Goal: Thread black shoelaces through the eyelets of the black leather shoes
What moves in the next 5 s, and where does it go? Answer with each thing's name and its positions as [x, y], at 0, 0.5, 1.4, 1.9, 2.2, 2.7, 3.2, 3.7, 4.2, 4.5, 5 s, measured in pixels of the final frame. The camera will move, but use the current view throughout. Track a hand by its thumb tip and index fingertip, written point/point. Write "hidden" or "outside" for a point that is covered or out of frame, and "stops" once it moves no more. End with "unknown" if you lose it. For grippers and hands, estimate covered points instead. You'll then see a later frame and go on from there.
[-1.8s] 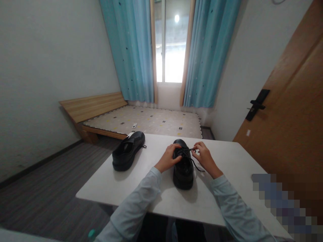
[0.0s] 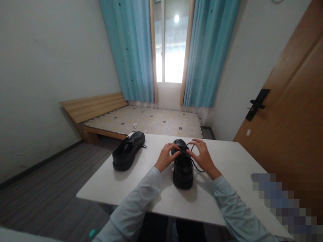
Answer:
black shoelace: [187, 150] [183, 151] [182, 151] [182, 151] [182, 151] [181, 151] [180, 151] [179, 150] [177, 149] stops
left hand: [180, 152]/[180, 150] [180, 151]/[178, 152] [179, 149]/[178, 148] [180, 153]/[179, 152] [180, 150]/[178, 151] [179, 151]/[174, 148] [178, 150]/[175, 149] [174, 151]/[175, 150] [167, 146]/[169, 144] [168, 144]/[167, 143] [164, 142]/[165, 141]
right hand: [187, 150]/[189, 144] [184, 157]/[183, 148] stops

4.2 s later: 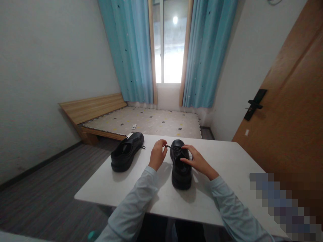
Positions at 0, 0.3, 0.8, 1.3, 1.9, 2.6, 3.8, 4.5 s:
black shoelace: [175, 149] [175, 149] [174, 149] [179, 150] [183, 150] [183, 150] [186, 151] [187, 150]
left hand: [166, 147]/[167, 145] [166, 145]/[165, 144] [162, 143]/[163, 142] [169, 145]/[172, 148] [178, 153]/[179, 148] [181, 158]/[180, 147] stops
right hand: [181, 159]/[181, 148] [181, 159]/[181, 148] [181, 159]/[182, 148] [187, 150]/[185, 151] [186, 150]/[186, 152] [185, 149]/[186, 150] [187, 148]/[188, 144] [188, 150]/[189, 150]

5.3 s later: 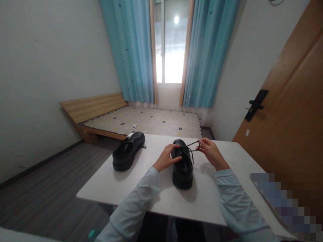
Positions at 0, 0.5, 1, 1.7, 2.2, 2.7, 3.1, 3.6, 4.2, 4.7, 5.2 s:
black shoelace: [190, 148] [191, 146] [187, 151] [182, 150] [181, 150] stops
left hand: [181, 158]/[181, 148] [182, 158]/[181, 148] [178, 151]/[178, 147] [177, 150]/[177, 150] [177, 148]/[177, 149] [178, 147]/[178, 148] [179, 145]/[178, 144] [180, 144]/[177, 143] [177, 147]/[175, 147] [177, 143]/[174, 146] [177, 144]/[174, 145]
right hand: [199, 140]/[200, 143] [199, 139]/[201, 141] [187, 152]/[187, 143] [183, 158]/[183, 143] [183, 159]/[183, 141] [182, 159]/[184, 143] [182, 159]/[186, 141] [182, 159]/[183, 145] stops

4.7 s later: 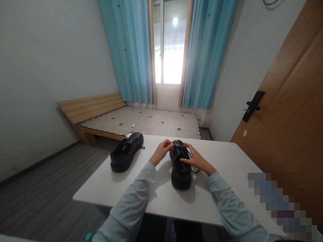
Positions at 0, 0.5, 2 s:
left hand: [175, 144]/[172, 146] [175, 145]/[172, 146] [165, 138]/[165, 141]

